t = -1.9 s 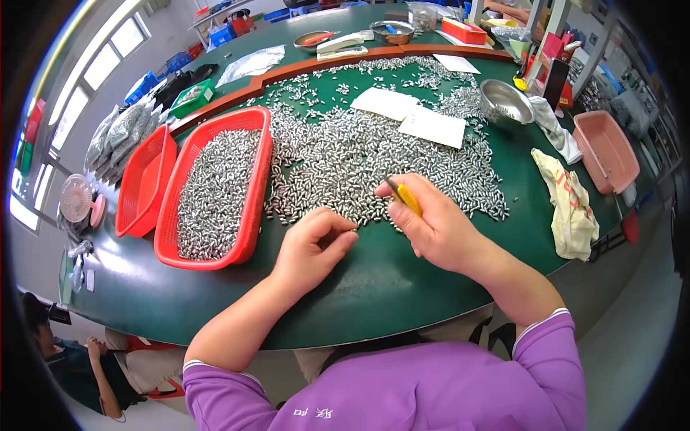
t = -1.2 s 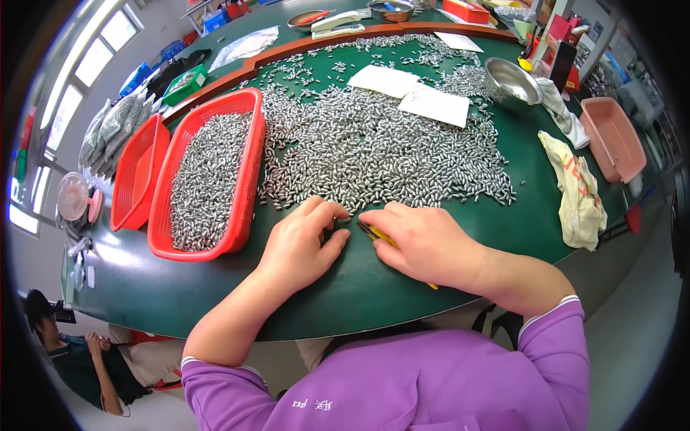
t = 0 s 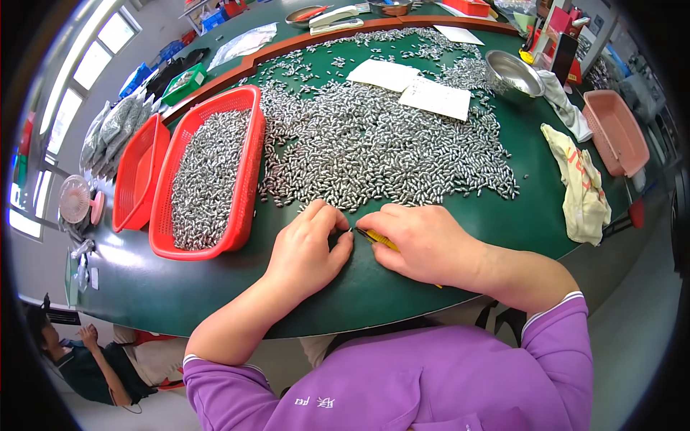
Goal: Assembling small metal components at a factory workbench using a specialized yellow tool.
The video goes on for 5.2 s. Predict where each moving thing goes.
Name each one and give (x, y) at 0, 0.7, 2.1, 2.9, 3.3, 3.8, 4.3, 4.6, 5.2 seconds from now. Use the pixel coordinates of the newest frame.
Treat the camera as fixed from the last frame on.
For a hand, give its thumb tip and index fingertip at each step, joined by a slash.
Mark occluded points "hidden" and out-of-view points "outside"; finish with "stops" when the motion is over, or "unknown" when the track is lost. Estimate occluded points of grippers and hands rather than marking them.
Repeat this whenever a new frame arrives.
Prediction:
yellow utility knife: (392, 248) (397, 257) (400, 259) (431, 148) (443, 167) stops
left hand: (348, 238)/(338, 230) (344, 236)/(337, 234) (344, 236)/(336, 236) (348, 225)/(343, 222) (350, 223)/(353, 224) (356, 234)/(356, 227) (355, 228)/(356, 226) (349, 222)/(353, 221) (346, 221)/(355, 220)
right hand: (379, 246)/(368, 227) (377, 244)/(364, 223) (377, 245)/(362, 227) (421, 150)/(416, 129) (362, 234)/(358, 219) (368, 234)/(362, 221) stops

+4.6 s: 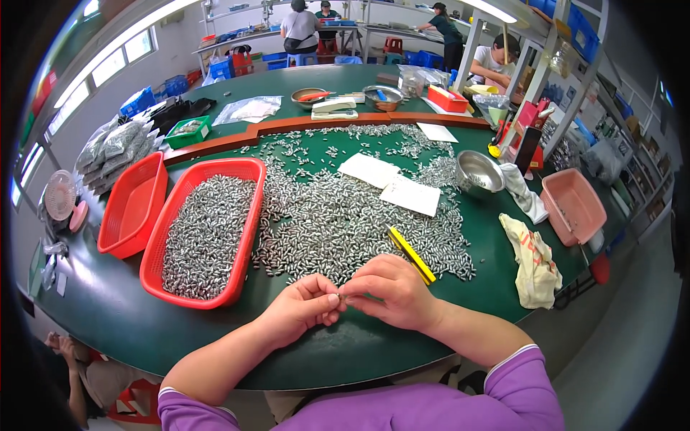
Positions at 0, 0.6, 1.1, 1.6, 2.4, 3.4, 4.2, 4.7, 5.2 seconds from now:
small silver metal part: (341, 296) (338, 295) (338, 294) (337, 294) (333, 292) (331, 280) (328, 290) stops
left hand: (332, 295)/(335, 295) (329, 294)/(337, 295) (328, 293)/(336, 294) (326, 293)/(333, 292) (325, 291)/(332, 291) (323, 278)/(334, 281) (323, 285)/(323, 285) (327, 293)/(327, 286) (326, 291)/(333, 285)
right hand: (351, 301)/(349, 292) (351, 304)/(348, 293) (354, 304)/(345, 292) (351, 304)/(348, 294) (351, 304)/(345, 292) (353, 301)/(338, 273) (355, 281)/(351, 267) (359, 280)/(360, 273) (360, 282)/(360, 276)

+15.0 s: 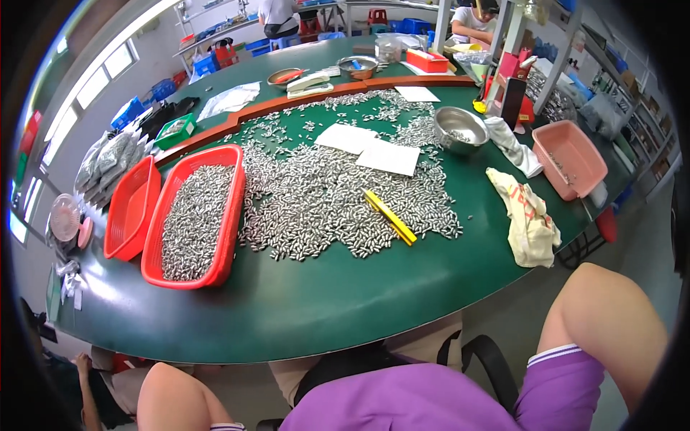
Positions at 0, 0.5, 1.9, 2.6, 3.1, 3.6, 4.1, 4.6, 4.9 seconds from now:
yellow utility knife: (390, 217) (390, 217) hidden (377, 209) (353, 257) (348, 281) (347, 280) (364, 219) (367, 217)
small silver metal part: hidden hidden (308, 265) (316, 263) (315, 272) (315, 272) (315, 274) (308, 263) (297, 254)

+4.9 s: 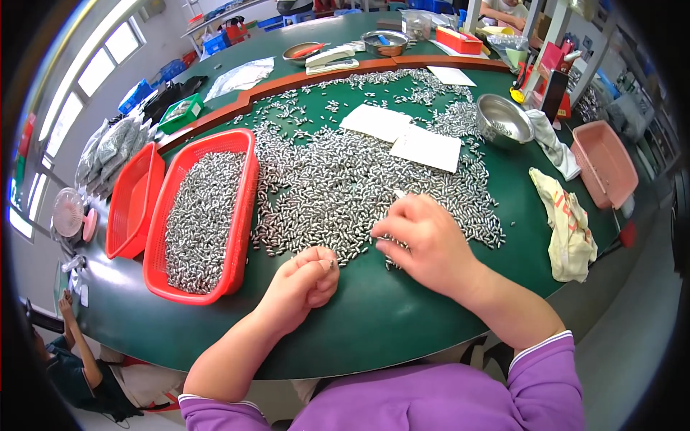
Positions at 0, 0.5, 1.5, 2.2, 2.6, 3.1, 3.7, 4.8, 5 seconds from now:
yellow utility knife: (419, 227) (427, 223) (427, 223) (427, 223) (428, 229) (396, 272) (381, 293) (421, 230) (429, 217)
small silver metal part: (331, 262) (345, 266) (346, 267) (359, 274) (346, 274) (345, 280) (347, 280) (346, 269) (344, 266)
left hand: (329, 261)/(334, 266) (340, 266)/(348, 264) (339, 266)/(349, 265) (351, 275)/(354, 266) (344, 283)/(337, 278) (341, 288)/(335, 279) (341, 287)/(334, 283) (344, 270)/(346, 267) (341, 267)/(348, 264)
right hand: (385, 245)/(384, 230) (372, 252)/(375, 245) (365, 273)/(353, 263) (366, 278)/(362, 267) (415, 214)/(421, 198) (390, 274)/(388, 252) (376, 296)/(365, 278) (387, 241)/(376, 223) (376, 271)/(351, 262)

